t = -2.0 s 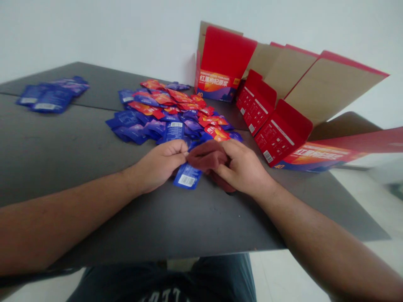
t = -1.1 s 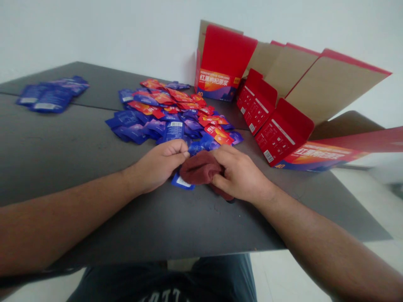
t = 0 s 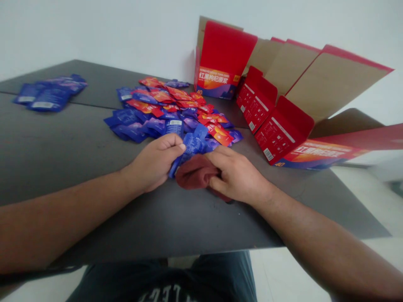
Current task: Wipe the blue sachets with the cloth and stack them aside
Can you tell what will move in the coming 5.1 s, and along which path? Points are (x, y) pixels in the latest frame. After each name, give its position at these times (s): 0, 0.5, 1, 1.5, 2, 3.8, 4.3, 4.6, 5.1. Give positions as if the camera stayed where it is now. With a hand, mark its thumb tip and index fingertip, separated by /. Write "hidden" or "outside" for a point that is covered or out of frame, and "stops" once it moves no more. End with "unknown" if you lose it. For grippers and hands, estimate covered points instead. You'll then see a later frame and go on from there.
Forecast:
reddish-brown cloth: (196, 173) (202, 166) (201, 171) (194, 176) (198, 162) (206, 159) (215, 147) (210, 153) (194, 171)
blue sachet: (188, 152) (187, 152) (185, 149) (187, 150) (190, 143) (185, 170) (188, 163) (187, 166) (194, 148)
right hand: (210, 174)/(207, 170) (212, 171)/(209, 166) (213, 173)/(208, 169) (208, 174)/(205, 170) (205, 168)/(203, 163) (213, 159)/(216, 156) (215, 155)/(214, 150) (213, 160)/(214, 157) (210, 172)/(211, 170)

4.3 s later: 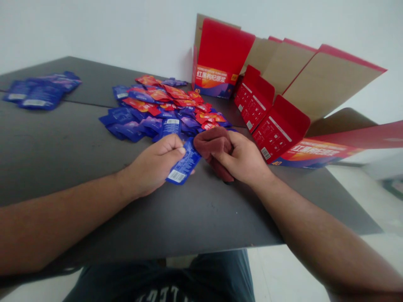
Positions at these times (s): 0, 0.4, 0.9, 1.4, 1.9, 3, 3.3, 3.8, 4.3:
reddish-brown cloth: (213, 146) (208, 152) (192, 170) (191, 168) (187, 174) (182, 177) (183, 178) (202, 154) (212, 146)
blue sachet: (185, 162) (184, 165) (191, 147) (189, 146) (188, 146) (189, 147) (191, 147) (183, 166) (186, 164)
right hand: (213, 154)/(212, 149) (211, 159)/(211, 155) (207, 171)/(209, 169) (203, 173)/(204, 169) (199, 176)/(198, 170) (199, 174)/(199, 169) (197, 177)/(196, 171) (211, 161)/(213, 157) (213, 151)/(216, 143)

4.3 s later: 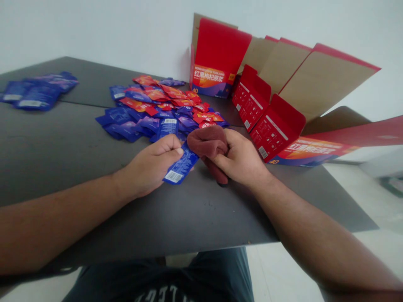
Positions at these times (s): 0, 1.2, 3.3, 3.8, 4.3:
reddish-brown cloth: (208, 145) (191, 162) (210, 145) hidden hidden
blue sachet: (182, 163) (174, 170) outside outside outside
left hand: (188, 152)/(180, 154) (183, 150)/(175, 150) outside unknown
right hand: (209, 149)/(212, 142) (199, 167)/(202, 164) (206, 146)/(209, 143) unknown

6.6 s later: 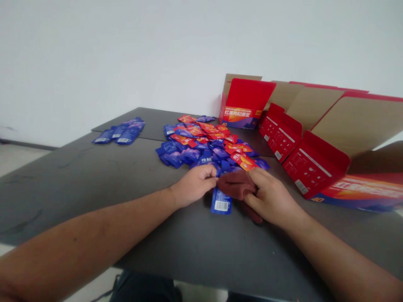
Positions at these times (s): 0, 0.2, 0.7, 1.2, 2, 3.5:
reddish-brown cloth: (237, 186) (245, 178) (233, 196) (241, 180) (234, 193) (238, 184)
blue sachet: (222, 198) (224, 196) (217, 204) (220, 198) (213, 204) (217, 196)
left hand: (220, 181)/(213, 183) (221, 182)/(214, 185) (221, 182)/(213, 186) (221, 185)/(214, 189) (224, 188)/(218, 191) (218, 179)/(213, 185)

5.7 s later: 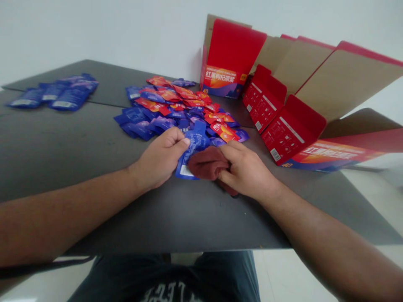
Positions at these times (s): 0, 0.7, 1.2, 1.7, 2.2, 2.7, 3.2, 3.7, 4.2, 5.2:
reddish-brown cloth: (208, 165) (212, 159) (208, 162) (196, 185) (210, 161) (197, 185) (204, 176) (210, 166) (208, 164) (221, 147)
blue sachet: (192, 152) (192, 157) (191, 164) (194, 154) (192, 159) (196, 152) (196, 150) (191, 152) (190, 156) (196, 171)
left hand: (189, 141)/(185, 148) (192, 145)/(186, 153) (193, 146)/(187, 153) (193, 146)/(186, 153) (192, 145)/(186, 153) (194, 147)/(188, 155) (194, 146)/(187, 151) (191, 140)/(182, 144) (195, 144)/(187, 149) (200, 155)/(190, 160)
right hand: (217, 173)/(214, 169) (223, 165)/(223, 162) (217, 171)/(217, 168) (213, 177)/(210, 174) (219, 170)/(219, 167) (215, 177)/(212, 173) (216, 177)/(213, 174) (220, 173)/(218, 170) (219, 171)/(218, 168) (221, 155)/(220, 146)

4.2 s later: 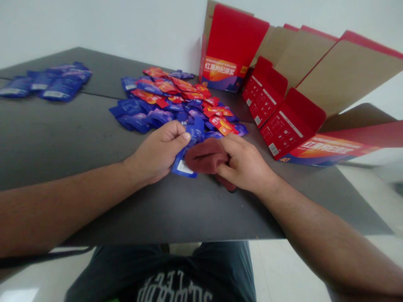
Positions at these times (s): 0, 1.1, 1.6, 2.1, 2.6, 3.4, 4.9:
reddish-brown cloth: (206, 157) (220, 140) (211, 149) (206, 160) (208, 157) (206, 162) (205, 157)
blue sachet: (188, 148) (194, 164) (191, 164) (188, 166) (189, 157) (187, 150) (189, 166)
left hand: (193, 137)/(185, 142) (198, 148)/(188, 153) (195, 144)/(187, 150) (195, 143)/(185, 149) (196, 139)/(185, 144) (192, 134)/(182, 139) (193, 142)/(186, 148)
right hand: (217, 164)/(216, 161) (219, 148)/(218, 140) (217, 157)/(215, 152) (215, 165)/(212, 161) (216, 166)/(217, 164) (215, 172)/(210, 168) (215, 162)/(216, 159)

